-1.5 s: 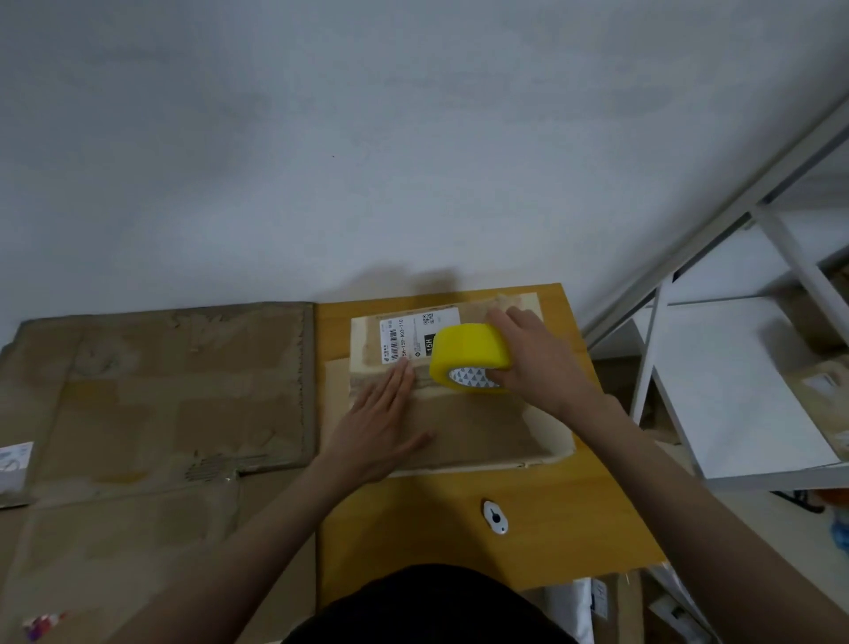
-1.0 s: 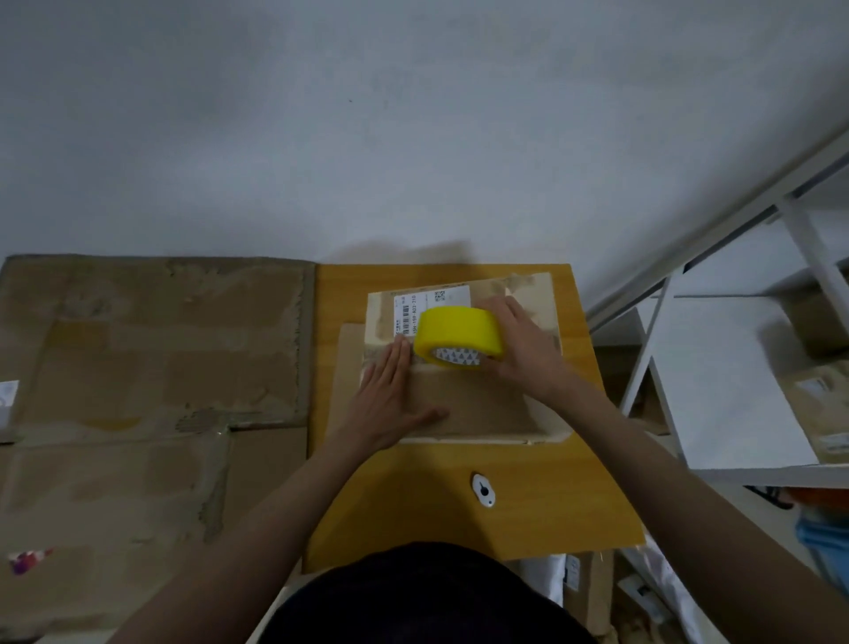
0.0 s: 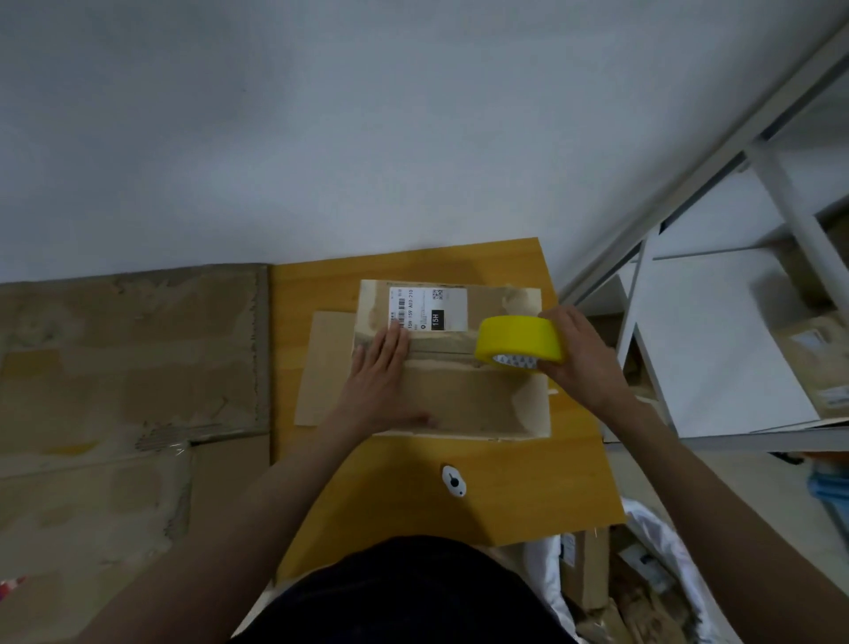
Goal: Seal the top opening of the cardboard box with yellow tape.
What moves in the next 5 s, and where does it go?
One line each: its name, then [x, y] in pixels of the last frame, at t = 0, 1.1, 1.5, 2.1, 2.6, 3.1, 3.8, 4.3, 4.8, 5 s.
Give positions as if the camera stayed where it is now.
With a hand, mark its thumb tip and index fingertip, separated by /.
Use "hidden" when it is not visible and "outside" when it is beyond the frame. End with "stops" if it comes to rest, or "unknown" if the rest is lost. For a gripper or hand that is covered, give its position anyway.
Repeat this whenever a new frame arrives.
cardboard box with shipping label: [451, 360] [392, 360] [394, 358] [391, 359] [387, 356] [388, 353] [394, 352] [396, 363] stops
yellow tape roll: [517, 341] [458, 339] [549, 339] [538, 340] [521, 346] [534, 352] [534, 352] [546, 343] stops
small white oval cutter: [454, 481] [454, 481] [454, 481] [454, 481] [454, 481] [454, 481] [559, 402] [528, 354] [517, 354] [513, 355]
left hand: [437, 418]/[403, 328] [411, 424]/[374, 342] [414, 426]/[388, 347] [417, 426]/[390, 348] [446, 423]/[424, 351] [447, 421]/[425, 353] [465, 390]/[476, 325] [526, 327]/[521, 318] [527, 337]/[510, 335] [523, 336]/[507, 332]
right hand: [531, 362]/[539, 318] [472, 354]/[487, 327] [576, 355]/[569, 318] [566, 359]/[558, 321] [544, 362]/[543, 324] [476, 469]/[489, 476] [563, 403]/[565, 385] [531, 353]/[532, 347] [523, 354]/[523, 345] [520, 354]/[518, 345]

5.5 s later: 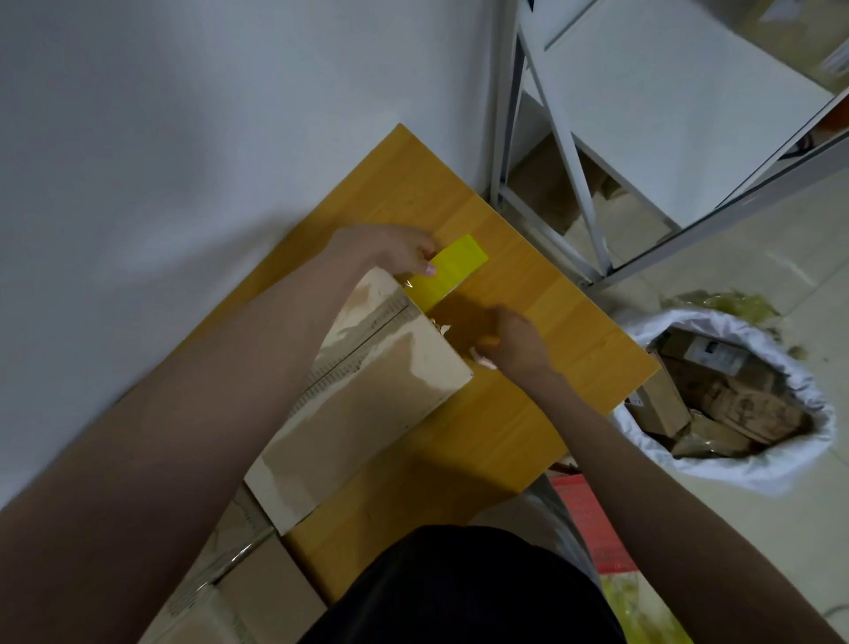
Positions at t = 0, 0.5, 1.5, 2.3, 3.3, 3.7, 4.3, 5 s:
yellow tape roll: [447, 271] [453, 273] [328, 371] [430, 432] [414, 318] [407, 315] [410, 318] [473, 412]
left hand: [436, 268]/[429, 258] [408, 294]/[411, 248] [318, 365]/[302, 362] [289, 305]/[291, 306] [338, 240]/[343, 245] [338, 240]/[344, 242] [353, 293]/[354, 247] [369, 308]/[372, 253]
right hand: [479, 346]/[490, 308] [482, 280]/[461, 245] [342, 397]/[360, 349] [410, 441]/[448, 417] [381, 323]/[416, 305] [379, 329]/[403, 308] [403, 349]/[414, 308] [441, 400]/[462, 379]

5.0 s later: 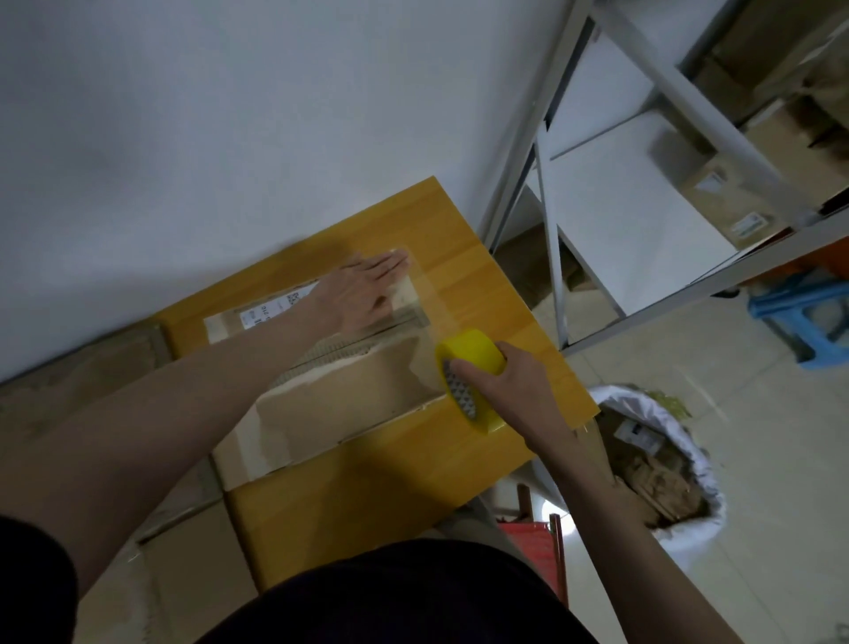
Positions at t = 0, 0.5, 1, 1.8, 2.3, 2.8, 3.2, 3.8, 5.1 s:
cardboard box with shipping label: [325, 361] [325, 361] [325, 361] [330, 367] [323, 345] [327, 340] [338, 320] [336, 331] [336, 331]
yellow tape roll: [472, 374] [473, 378] [482, 388] [485, 416] [481, 385] [492, 428] [468, 434] [448, 432] [467, 458]
small white oval cutter: [463, 380] [463, 380] [463, 380] [463, 380] [463, 380] [463, 380] [463, 380] [463, 380] [494, 382]
left hand: [392, 295]/[406, 253] [405, 333]/[418, 285] [407, 334]/[425, 290] [434, 414]/[441, 326] [431, 379]/[432, 301] [439, 378]/[449, 324] [401, 377]/[455, 349] [428, 425]/[415, 418] [465, 430]/[461, 437]
right hand: [451, 359]/[466, 353] [451, 355]/[462, 365] [461, 384]/[480, 380] [470, 401]/[483, 397] [464, 368]/[475, 373] [476, 412]/[491, 414] [452, 433]/[466, 427] [431, 444]/[446, 428] [499, 382]/[491, 367]

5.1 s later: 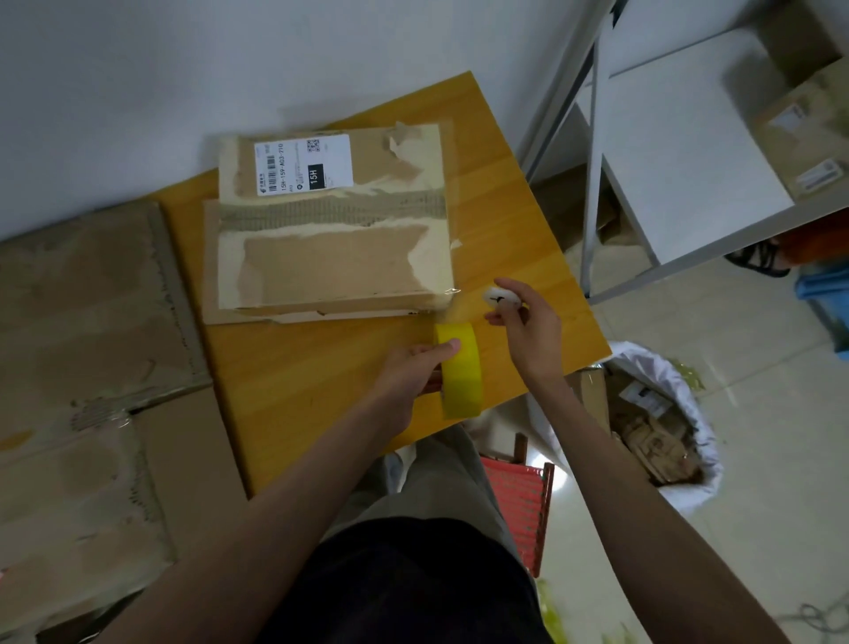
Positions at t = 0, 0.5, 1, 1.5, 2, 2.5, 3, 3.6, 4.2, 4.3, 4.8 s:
yellow tape roll: [459, 369] [462, 370] [462, 370] [462, 368] [453, 366] [445, 375] [441, 380] [454, 375] [457, 385] stops
small white oval cutter: [501, 297] [469, 309] [488, 322] hidden hidden hidden [476, 309] stops
left hand: [461, 339]/[456, 349] [460, 337]/[457, 345] [460, 339]/[458, 352] [461, 336]/[458, 350] [457, 336]/[450, 346] [448, 346]/[438, 351] [443, 361]/[442, 363] [451, 344]/[445, 329] [448, 345]/[451, 332] [448, 347]/[453, 337] [440, 346]/[449, 338]
right hand: [507, 297]/[501, 281] [466, 314]/[461, 302] [495, 326]/[482, 314] [470, 286]/[450, 306] [442, 310]/[447, 313] [443, 302]/[450, 304] [454, 308]/[463, 340] [457, 380]/[482, 351] [453, 386]/[477, 342] stops

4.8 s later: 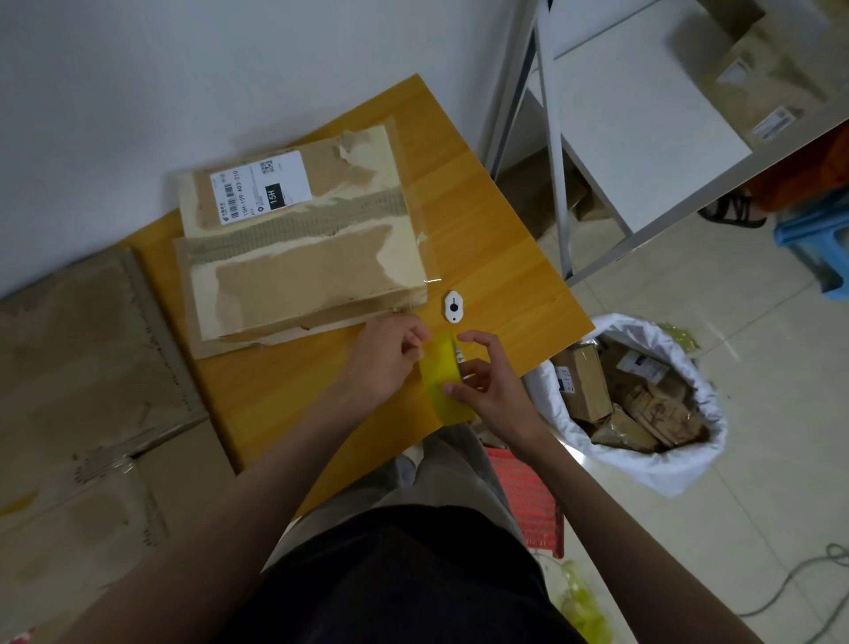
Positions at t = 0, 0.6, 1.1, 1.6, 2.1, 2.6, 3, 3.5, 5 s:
yellow tape roll: [446, 380] [445, 376] [444, 375] [438, 375] [440, 374] [442, 381] [446, 385] [453, 391] [474, 392]
left hand: [421, 347]/[429, 338] [434, 343]/[441, 325] [436, 343]/[442, 329] [446, 333]/[432, 329] [445, 333]/[439, 329] [453, 335]/[438, 325] [453, 338]/[442, 333] [451, 341]/[442, 339] [441, 371]/[438, 366]
right hand: [442, 384]/[458, 339] [438, 377]/[455, 332] [435, 376]/[454, 328] [426, 376]/[444, 327] [432, 367]/[454, 318] [438, 366]/[459, 324] [442, 369]/[464, 326] [445, 373]/[470, 331] [466, 383]/[469, 341]

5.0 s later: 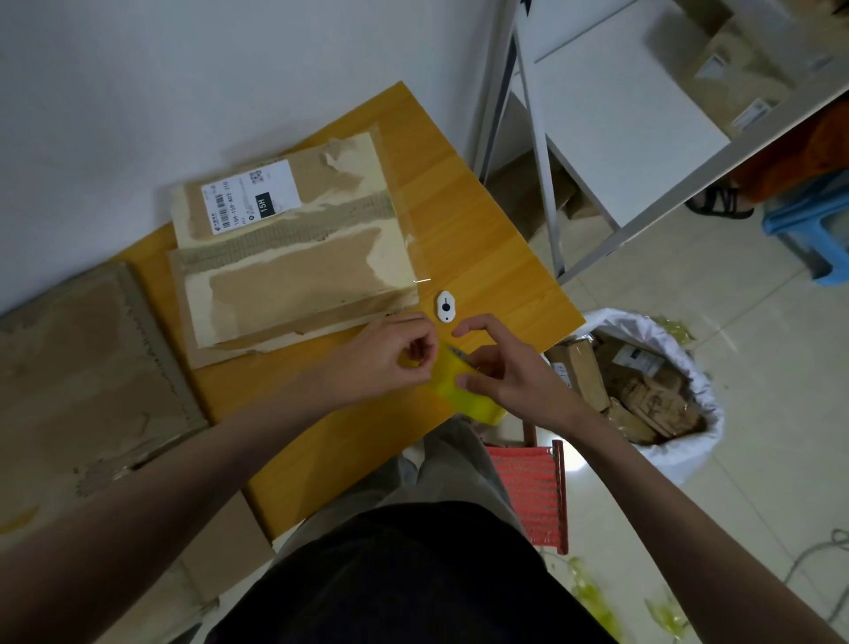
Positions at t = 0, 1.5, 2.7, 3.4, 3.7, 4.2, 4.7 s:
yellow tape roll: [464, 386] [437, 392] [420, 342] stops
left hand: [432, 368]/[429, 363] [418, 380]/[403, 346] [420, 293]/[399, 277] [405, 286]/[397, 261] [403, 280]/[391, 237] [405, 283]/[390, 237] [412, 267]/[387, 225]
right hand: [456, 378]/[457, 337] [438, 391]/[445, 367] [423, 280]/[421, 284] [423, 260]/[421, 255] [416, 274]/[414, 249] [402, 241]/[407, 218] [401, 216]/[403, 211]

